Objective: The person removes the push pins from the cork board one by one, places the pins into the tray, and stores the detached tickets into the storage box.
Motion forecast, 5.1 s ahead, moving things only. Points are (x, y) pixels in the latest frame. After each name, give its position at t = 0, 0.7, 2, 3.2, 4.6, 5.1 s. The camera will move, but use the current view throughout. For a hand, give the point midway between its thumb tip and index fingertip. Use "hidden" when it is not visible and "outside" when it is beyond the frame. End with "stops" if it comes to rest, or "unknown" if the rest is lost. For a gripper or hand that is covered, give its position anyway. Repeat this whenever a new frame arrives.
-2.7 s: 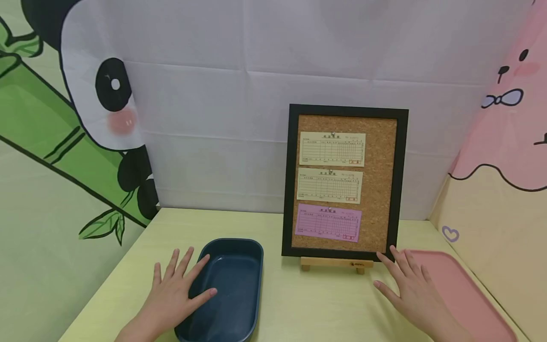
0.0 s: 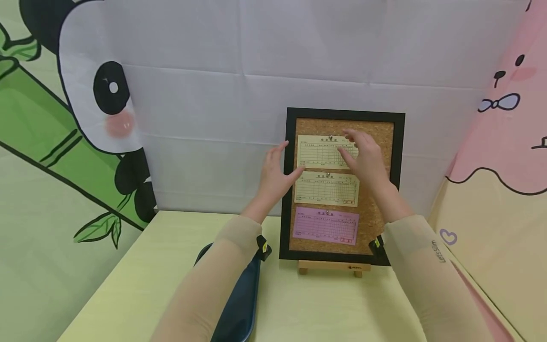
left hand: (288, 153) (296, 144) (295, 148) unknown

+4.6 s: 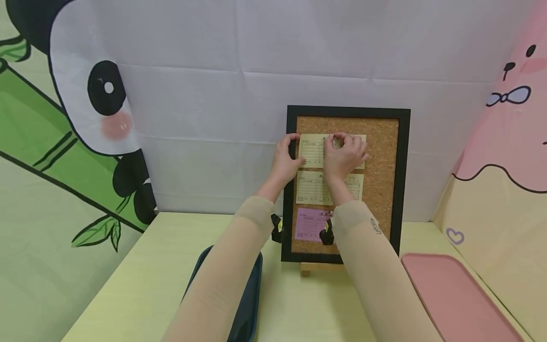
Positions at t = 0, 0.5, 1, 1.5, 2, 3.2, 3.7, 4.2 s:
yellow paper ticket: hidden (325, 151) (329, 152) (321, 151) (304, 150) (243, 212) (222, 254) (217, 283)
small push pin: (332, 136) (336, 136) (339, 136) (357, 137) (380, 146) (448, 233) (448, 260) (443, 276)
right hand: (327, 135) (329, 135) (333, 136) (350, 138) (373, 147) (440, 237) (440, 263) (436, 276)

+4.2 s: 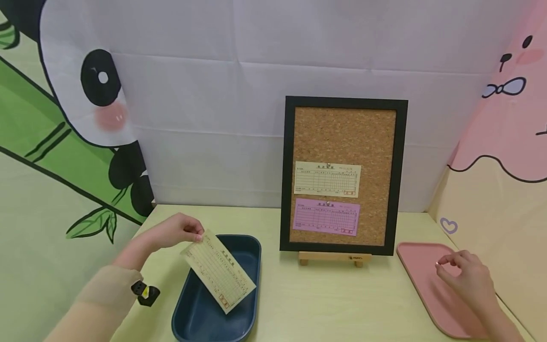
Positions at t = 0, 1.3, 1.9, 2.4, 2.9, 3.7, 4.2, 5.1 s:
yellow paper ticket: (218, 272) (215, 301) (217, 298) (209, 278) stops
small push pin: (437, 264) (437, 275) (443, 275) (450, 275) stops
left hand: (195, 238) (218, 264) (220, 258) (224, 242) (245, 204) (277, 175) (287, 168) (294, 167)
right hand: (430, 265) (429, 273) (423, 262) (415, 239) (391, 211) (346, 180) (331, 169) (322, 165)

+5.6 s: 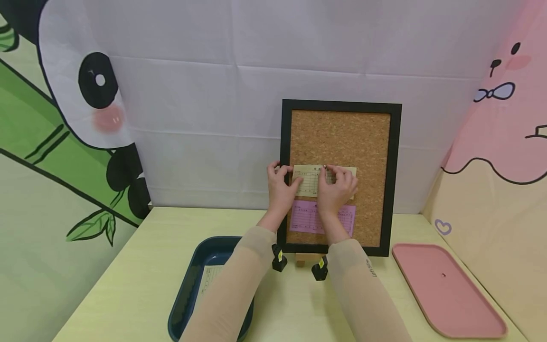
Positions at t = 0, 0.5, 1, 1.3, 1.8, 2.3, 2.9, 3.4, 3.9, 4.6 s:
yellow paper ticket: (315, 181) (315, 181) (315, 181) (315, 181) (316, 181) (320, 182) (316, 180) (314, 177) (294, 180) (253, 209)
small push pin: (325, 167) (324, 167) (324, 167) (325, 167) (326, 166) (333, 169) (344, 162) (369, 156) (405, 167) (437, 205)
left hand: (291, 175) (291, 176) (290, 176) (290, 175) (290, 175) (291, 177) (284, 173) (277, 172) (260, 174) (221, 195)
right hand: (317, 167) (318, 167) (318, 167) (319, 167) (320, 167) (326, 169) (339, 162) (364, 158) (402, 167) (433, 206)

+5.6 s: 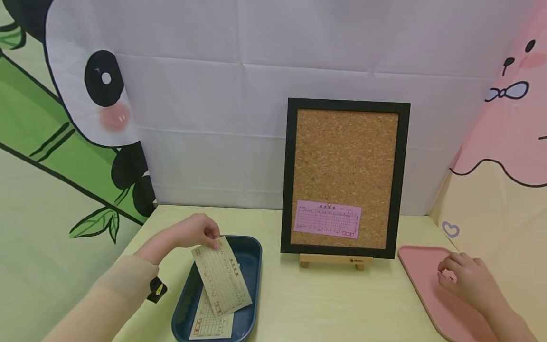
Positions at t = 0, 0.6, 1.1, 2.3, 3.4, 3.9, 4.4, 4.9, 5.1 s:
yellow paper ticket: (222, 276) (216, 301) (217, 301) (211, 275) stops
small push pin: (439, 272) (438, 285) stops
left hand: (211, 246) (218, 270) (220, 272) (242, 227) (275, 204) (284, 202) (291, 205) stops
right hand: (432, 271) (427, 283) (431, 282) (408, 244) (355, 215) (336, 210) (327, 209) stops

